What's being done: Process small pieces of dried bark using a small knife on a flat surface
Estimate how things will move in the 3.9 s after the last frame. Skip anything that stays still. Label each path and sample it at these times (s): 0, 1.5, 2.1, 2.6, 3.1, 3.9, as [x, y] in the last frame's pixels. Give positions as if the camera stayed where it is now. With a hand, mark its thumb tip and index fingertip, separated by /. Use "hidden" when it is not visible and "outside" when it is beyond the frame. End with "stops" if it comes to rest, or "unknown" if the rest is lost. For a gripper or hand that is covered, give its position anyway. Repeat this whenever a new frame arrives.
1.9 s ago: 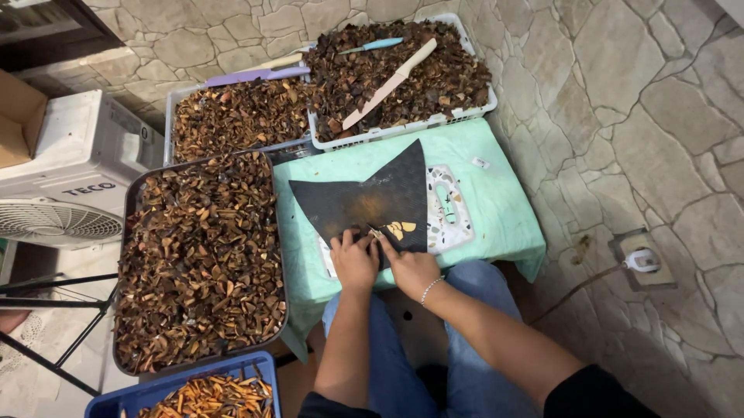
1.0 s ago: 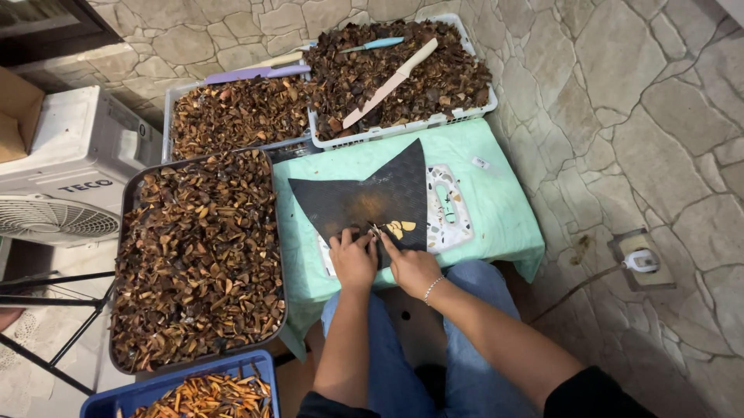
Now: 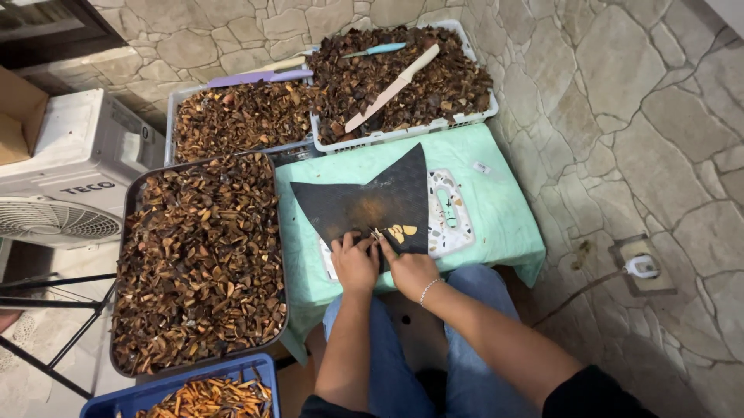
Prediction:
small green-handled knife: [381, 238] [392, 241] [393, 239] [400, 233] [409, 226] [416, 218]
right hand: [397, 264]/[382, 239] [404, 263]/[391, 240] [406, 265]/[394, 242] [409, 258]/[398, 232] [416, 251]/[411, 226] [414, 244]/[419, 215]

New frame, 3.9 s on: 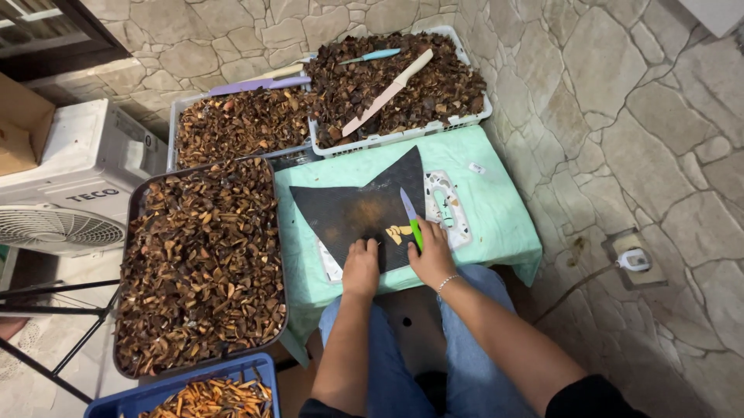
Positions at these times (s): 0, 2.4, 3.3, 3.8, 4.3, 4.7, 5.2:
left hand: [372, 252]/[373, 249] [240, 353]/[244, 347] [368, 254]/[366, 253] [270, 348]/[268, 344] [242, 415]/[236, 405] [380, 304]/[368, 287] [400, 248]/[394, 235]
right hand: [411, 245]/[416, 216] [423, 241]/[422, 224] stops

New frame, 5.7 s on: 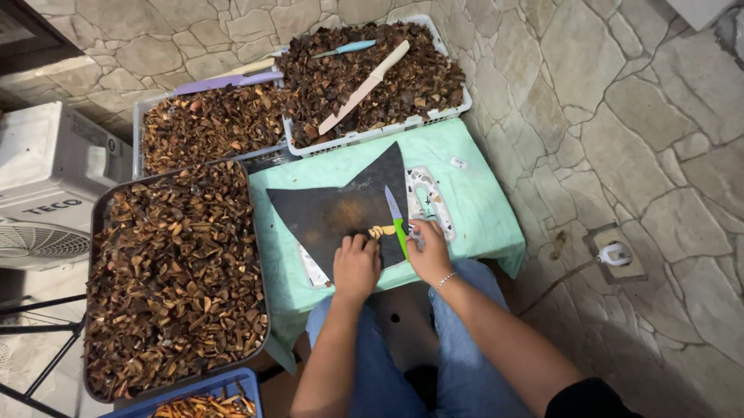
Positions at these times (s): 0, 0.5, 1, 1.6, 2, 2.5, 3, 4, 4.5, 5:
small green-handled knife: [398, 219] [402, 222] [378, 239] [374, 244] [368, 242] stops
left hand: [378, 251]/[374, 245] [352, 249]/[347, 239] [358, 246]/[351, 240] [360, 245]/[354, 241] stops
right hand: [409, 237]/[409, 222] [407, 244]/[406, 222] [393, 259]/[382, 236] [391, 265]/[377, 241] [386, 269]/[372, 244] [385, 267]/[371, 243] stops

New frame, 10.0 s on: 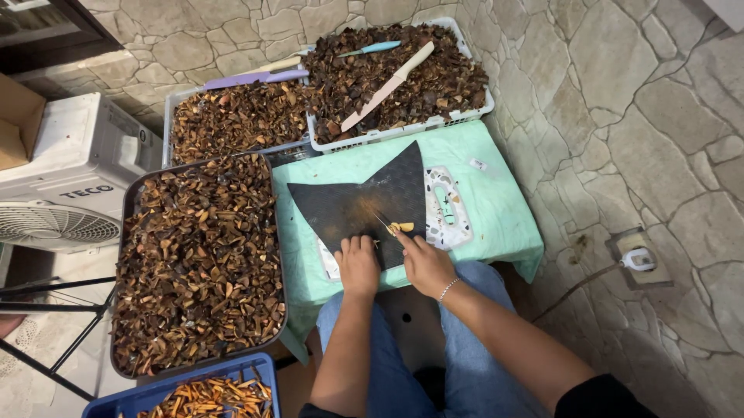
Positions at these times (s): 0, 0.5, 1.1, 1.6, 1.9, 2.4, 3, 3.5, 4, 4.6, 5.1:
small green-handled knife: [392, 231] [392, 230] [392, 229] [397, 228] [405, 227] [408, 224] [412, 224] [421, 219] [422, 219] [388, 249] [393, 240]
pale dried bark piece: [407, 226] [407, 226] [407, 226] [407, 226] [407, 226] [407, 226] [407, 226] [407, 226] [380, 232] [350, 238] [368, 244]
left hand: [374, 245]/[370, 248] [378, 247]/[371, 247] [377, 244]/[373, 246] [349, 250]/[351, 251] [299, 331]/[302, 325] [194, 417]/outside [289, 333]/[285, 319] [405, 245]/[402, 234] [406, 234]/[400, 231] [345, 246]/[345, 244] [368, 253]/[368, 243]
right hand: [406, 253]/[395, 233] [406, 253]/[396, 233] [406, 253]/[395, 233] [410, 250]/[402, 231] [415, 247]/[409, 224] [417, 245]/[409, 222] [418, 244]/[413, 222] [426, 238]/[423, 216] [426, 236]/[424, 214] [404, 262]/[392, 250] [407, 258]/[396, 241]

